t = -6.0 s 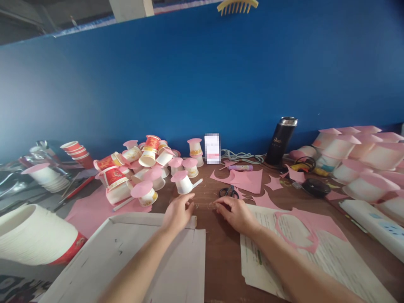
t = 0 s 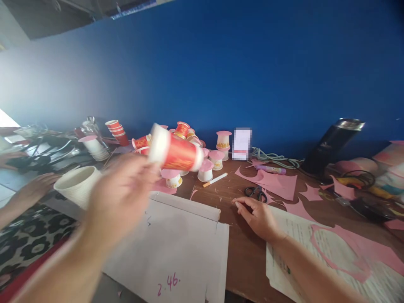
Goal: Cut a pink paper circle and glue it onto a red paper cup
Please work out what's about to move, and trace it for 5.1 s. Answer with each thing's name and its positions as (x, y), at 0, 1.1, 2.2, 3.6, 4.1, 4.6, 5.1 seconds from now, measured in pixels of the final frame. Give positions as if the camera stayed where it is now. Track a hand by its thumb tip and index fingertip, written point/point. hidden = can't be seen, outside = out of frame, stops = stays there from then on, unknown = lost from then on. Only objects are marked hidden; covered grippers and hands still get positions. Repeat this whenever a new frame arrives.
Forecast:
red paper cup with white rim: (177, 152) (256, 177) (222, 154) (231, 161) (231, 161) (222, 156) (221, 154)
left hand: (176, 170)/(176, 176) (243, 184)/(242, 183) (223, 167)/(225, 171) (229, 170)/(230, 180) (230, 170)/(230, 180) (221, 166)/(224, 175) (219, 165)/(222, 174)
right hand: (238, 203)/(234, 202) (254, 185)/(260, 177) (259, 187)/(255, 187) unknown

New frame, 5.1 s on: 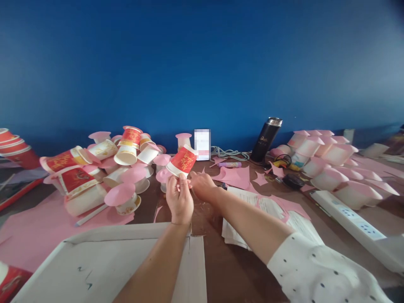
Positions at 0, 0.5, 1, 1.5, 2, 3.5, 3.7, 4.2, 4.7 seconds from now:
red paper cup with white rim: (182, 162) (182, 164) (202, 175) (209, 177) (204, 178) (208, 180) (204, 178) (199, 178) (199, 170)
white marker with orange end: hidden (213, 186) (217, 190) (231, 193) (226, 192) (228, 191) (225, 191) (239, 183) (245, 179)
orange marker cap: hidden (193, 185) (199, 196) (207, 198) (202, 196) hidden hidden hidden hidden
left hand: (182, 175)/(187, 183) (184, 176)/(188, 183) (193, 178)/(197, 184) (199, 181)/(202, 192) (195, 182)/(196, 192) (200, 180)/(201, 190) (196, 180)/(198, 190) (190, 180)/(192, 187) (197, 180)/(197, 188)
right hand: (193, 186)/(190, 185) (219, 188)/(217, 188) (227, 185)/(223, 188) (215, 198)/(207, 198) (217, 193)/(207, 192) (217, 188)/(212, 199) (215, 189)/(207, 194) (235, 176)/(229, 189) (235, 174)/(226, 176)

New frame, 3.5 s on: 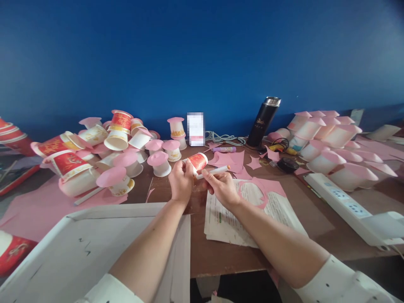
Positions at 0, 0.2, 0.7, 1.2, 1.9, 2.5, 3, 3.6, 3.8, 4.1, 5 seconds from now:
red paper cup with white rim: (196, 162) (193, 161) (188, 161) (187, 153) (199, 156) (214, 166) (198, 159) stops
white marker with orange end: (214, 172) (211, 171) (224, 163) (231, 159) (233, 162) (232, 164) (229, 169) (222, 177) stops
left hand: (188, 162)/(189, 172) (184, 163)/(187, 172) (179, 162)/(181, 170) (185, 163)/(187, 171) (203, 169)/(200, 165) (202, 168)/(204, 171) (196, 170)/(196, 170) (199, 171)/(199, 172) stops
right hand: (203, 169)/(199, 181) (201, 170)/(194, 176) (222, 157)/(217, 171) (223, 156)/(215, 159) (228, 155)/(225, 153) (227, 155)/(222, 153) (219, 165)/(216, 157) (210, 173)/(205, 167) stops

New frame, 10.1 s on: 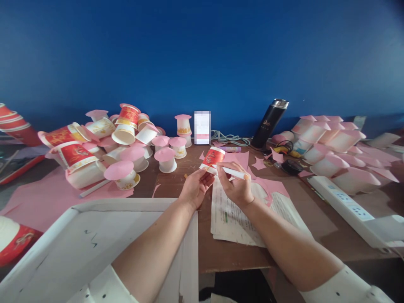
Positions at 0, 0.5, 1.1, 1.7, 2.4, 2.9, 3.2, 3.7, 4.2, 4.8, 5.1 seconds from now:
left hand: (205, 169)/(207, 170) (205, 169)/(208, 168) (204, 169)/(205, 168) (202, 167)/(204, 167) (202, 167)/(203, 167) (201, 167)/(202, 166) stops

